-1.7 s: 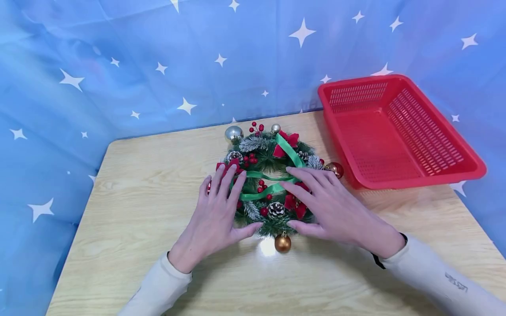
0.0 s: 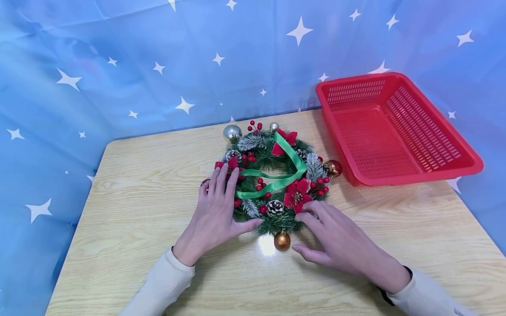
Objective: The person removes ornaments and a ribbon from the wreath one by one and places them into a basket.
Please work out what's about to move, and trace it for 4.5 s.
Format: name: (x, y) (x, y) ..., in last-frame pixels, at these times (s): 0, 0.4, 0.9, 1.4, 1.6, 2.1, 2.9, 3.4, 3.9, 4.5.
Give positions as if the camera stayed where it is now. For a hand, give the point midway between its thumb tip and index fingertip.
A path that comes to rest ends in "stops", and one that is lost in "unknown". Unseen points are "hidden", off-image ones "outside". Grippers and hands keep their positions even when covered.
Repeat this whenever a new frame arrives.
small matte gold ball ornament: (282, 241) (282, 241) (282, 241) (281, 241) (281, 240) (286, 242) (300, 231) (306, 223) (321, 204) (341, 185)
right hand: (302, 233) (300, 238) (295, 244) (290, 246) (289, 245) (293, 248) (307, 238) (313, 227) (328, 209) (348, 191)

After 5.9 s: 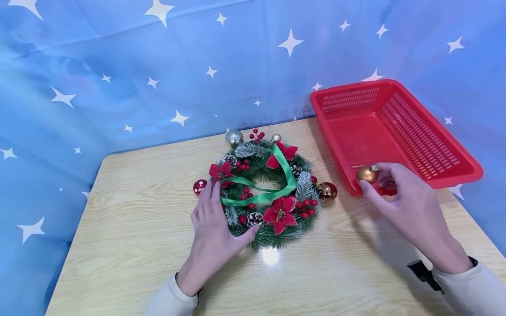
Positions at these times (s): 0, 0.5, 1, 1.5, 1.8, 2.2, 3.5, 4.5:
small matte gold ball ornament: (366, 175) (371, 175) (368, 175) (370, 173) (370, 171) (369, 163) (365, 164) (372, 136)
large shiny copper ball ornament: (328, 191) (328, 191) (328, 191) (327, 193) (327, 195) (328, 195) (324, 208) (318, 217)
small pearl silver ball ornament: (276, 139) (276, 139) (277, 138) (278, 139) (278, 140) (281, 139) (286, 144) (287, 147)
left hand: (245, 204) (248, 204) (246, 202) (244, 204) (244, 203) (243, 203) (231, 202) (225, 203)
right hand: (376, 181) (380, 182) (377, 181) (378, 179) (378, 175) (375, 168) (373, 170) (364, 163)

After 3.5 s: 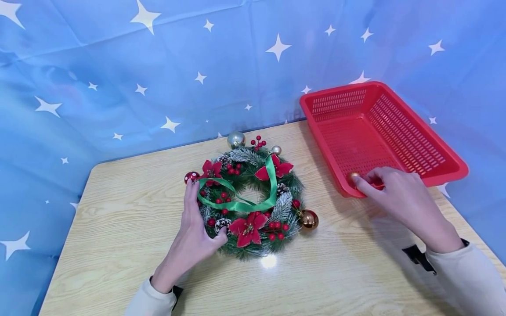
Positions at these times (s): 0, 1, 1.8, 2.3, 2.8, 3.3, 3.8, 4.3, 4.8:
small matte gold ball ornament: (354, 178) (362, 149) stops
large shiny copper ball ornament: (309, 219) (302, 228) (302, 229) (302, 229) (302, 230) (304, 229) (306, 225) (308, 221) (315, 213)
small pearl silver ball ornament: (277, 151) (278, 155) (278, 155) (278, 155) (278, 155) (278, 155) (280, 156) stops
right hand: (365, 184) (355, 176) (321, 212) (310, 225) (307, 230) (310, 230) (313, 229) (317, 224) (323, 216)

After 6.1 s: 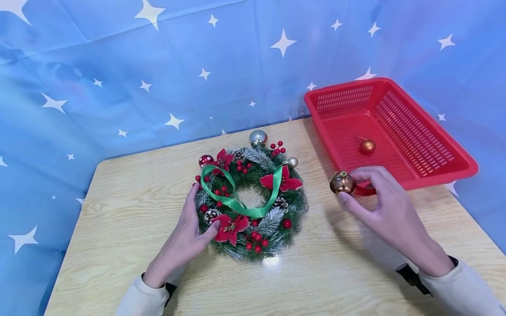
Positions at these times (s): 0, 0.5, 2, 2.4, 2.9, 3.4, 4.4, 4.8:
large shiny copper ball ornament: (342, 183) (348, 178) (360, 171) (361, 170) (364, 168) (365, 167) (365, 171) (394, 153)
right hand: (352, 189) (359, 183) (372, 176) (374, 176) (376, 172) stops

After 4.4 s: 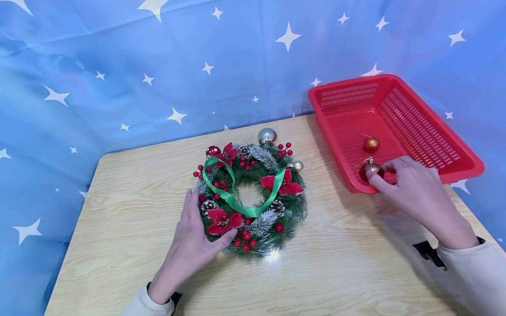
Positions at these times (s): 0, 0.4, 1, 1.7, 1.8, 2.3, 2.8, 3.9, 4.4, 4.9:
large shiny copper ball ornament: (372, 173) (409, 144) stops
small pearl silver ball ornament: (298, 166) (298, 166) (298, 166) (300, 173) (300, 174) (301, 177) (302, 178) (305, 186) (305, 186) (307, 190)
right hand: (382, 177) (383, 174) (375, 165) (373, 167) (372, 167) (366, 171) (356, 167) (342, 176) (333, 176) (321, 189)

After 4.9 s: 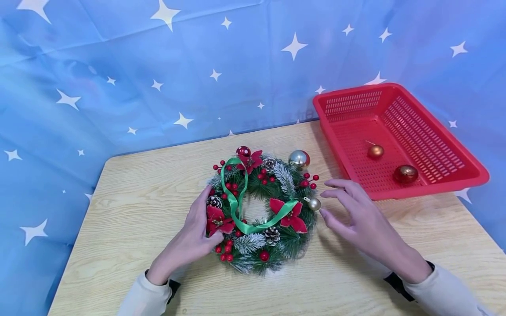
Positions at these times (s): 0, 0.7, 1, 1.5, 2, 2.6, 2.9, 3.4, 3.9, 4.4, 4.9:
small pearl silver ball ornament: (315, 205) (315, 207) (315, 207) (314, 206) (314, 207) (317, 206) (319, 204) (322, 202) (324, 200) (330, 195) (338, 189)
right hand: (329, 206) (325, 209) (325, 209) (322, 209) (322, 210) (324, 210) (326, 208) (329, 206) (332, 204) (337, 200) (346, 193)

